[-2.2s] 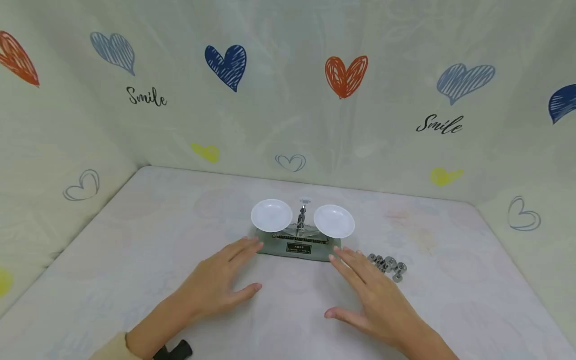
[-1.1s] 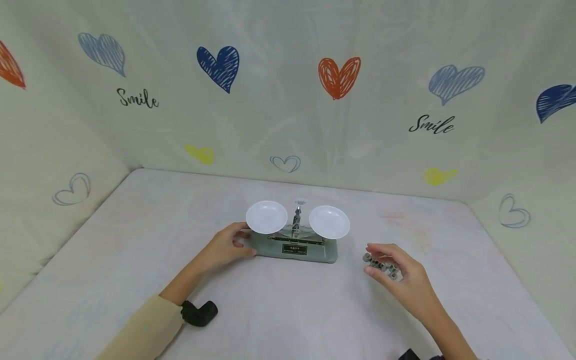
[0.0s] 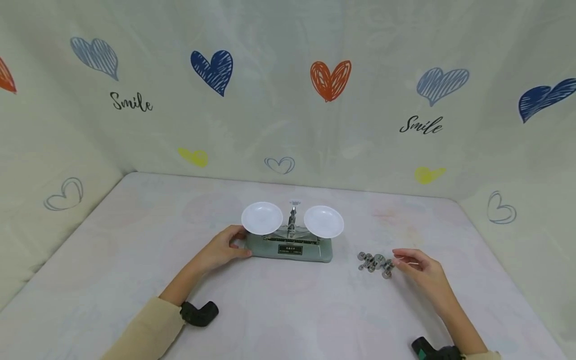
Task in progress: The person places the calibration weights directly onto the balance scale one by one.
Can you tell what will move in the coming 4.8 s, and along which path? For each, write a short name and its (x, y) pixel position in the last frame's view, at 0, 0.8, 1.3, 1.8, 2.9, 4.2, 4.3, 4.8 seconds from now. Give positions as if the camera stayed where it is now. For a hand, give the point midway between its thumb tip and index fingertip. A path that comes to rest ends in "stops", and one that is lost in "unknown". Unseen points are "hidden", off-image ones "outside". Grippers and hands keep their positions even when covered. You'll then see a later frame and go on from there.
large steel calibration weight: (391, 264) (389, 264) (390, 265) (391, 261) (357, 228) (330, 220) stops
right hand: (394, 258) (390, 263) (391, 263) (395, 257) (360, 226) (331, 216) stops

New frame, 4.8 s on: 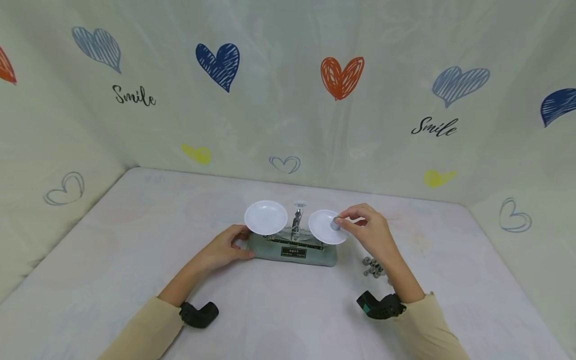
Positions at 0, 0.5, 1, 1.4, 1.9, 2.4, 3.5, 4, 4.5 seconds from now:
medium steel calibration weight: (390, 281) (390, 281) (390, 281) (390, 281) (390, 281) (393, 282) (392, 282) (395, 275) (383, 256)
right hand: (336, 220) (341, 219) (370, 234) (389, 249) (396, 263) (394, 277) (393, 281) (395, 273) (384, 254)

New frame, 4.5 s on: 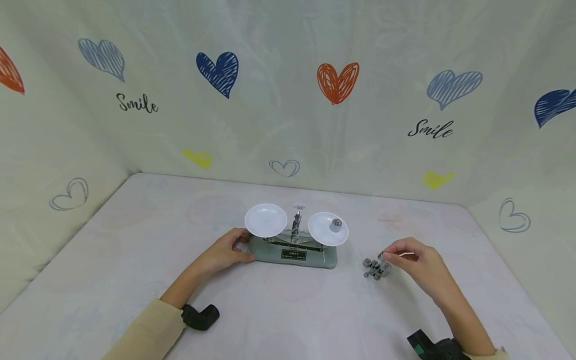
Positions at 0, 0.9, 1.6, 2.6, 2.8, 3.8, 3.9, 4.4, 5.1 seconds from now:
medium steel calibration weight: (382, 257) (342, 236) (323, 233) (318, 229) stops
right hand: (383, 255) (343, 235) (322, 232) (326, 224) (336, 223) (368, 247) (369, 249) (369, 257) (368, 264)

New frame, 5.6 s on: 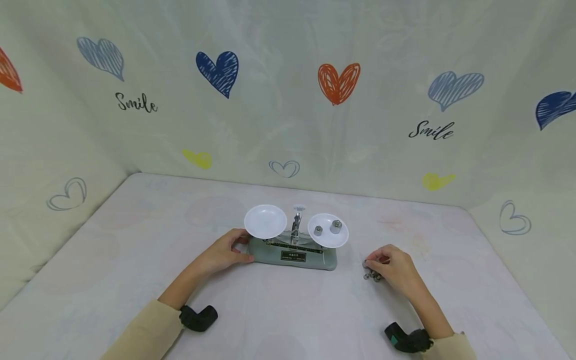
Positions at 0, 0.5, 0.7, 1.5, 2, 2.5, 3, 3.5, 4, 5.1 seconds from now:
medium steel calibration weight: (365, 264) (365, 254) (361, 246) (339, 234) (329, 235) (327, 231) (324, 227) stops
right hand: (368, 265) (367, 254) (364, 247) (340, 234) (329, 233) (326, 229) (324, 227) (323, 225) (331, 224) (367, 246)

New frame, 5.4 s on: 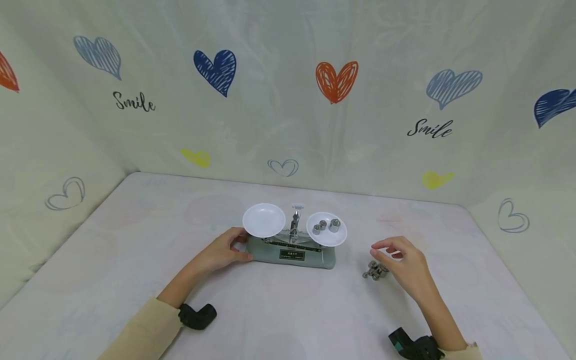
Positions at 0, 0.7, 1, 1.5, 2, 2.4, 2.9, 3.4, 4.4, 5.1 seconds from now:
tiny steel calibration weight: (364, 275) (364, 275) (364, 275) (364, 275) (364, 276) (361, 265) (343, 243) (329, 233) (324, 231) (323, 232)
right hand: (371, 251) (376, 266) (372, 276) (367, 280) (365, 279) (362, 267) (343, 245) (329, 234) (325, 233) (331, 233)

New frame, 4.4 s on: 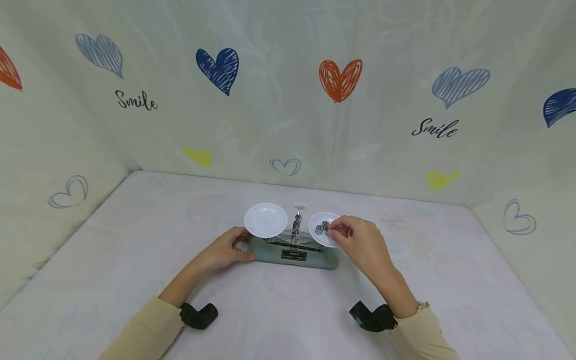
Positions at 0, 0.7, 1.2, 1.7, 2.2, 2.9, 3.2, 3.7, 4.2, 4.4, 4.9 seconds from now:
small steel calibration weight: (378, 278) (378, 278) (378, 278) (378, 278) (378, 278) (378, 281) (378, 281) (378, 280) (369, 259) (364, 250) (348, 238)
right hand: (328, 234) (333, 234) (359, 248) (378, 266) (381, 279) (380, 284) (381, 285) (380, 284) (372, 261) (365, 252) (349, 239)

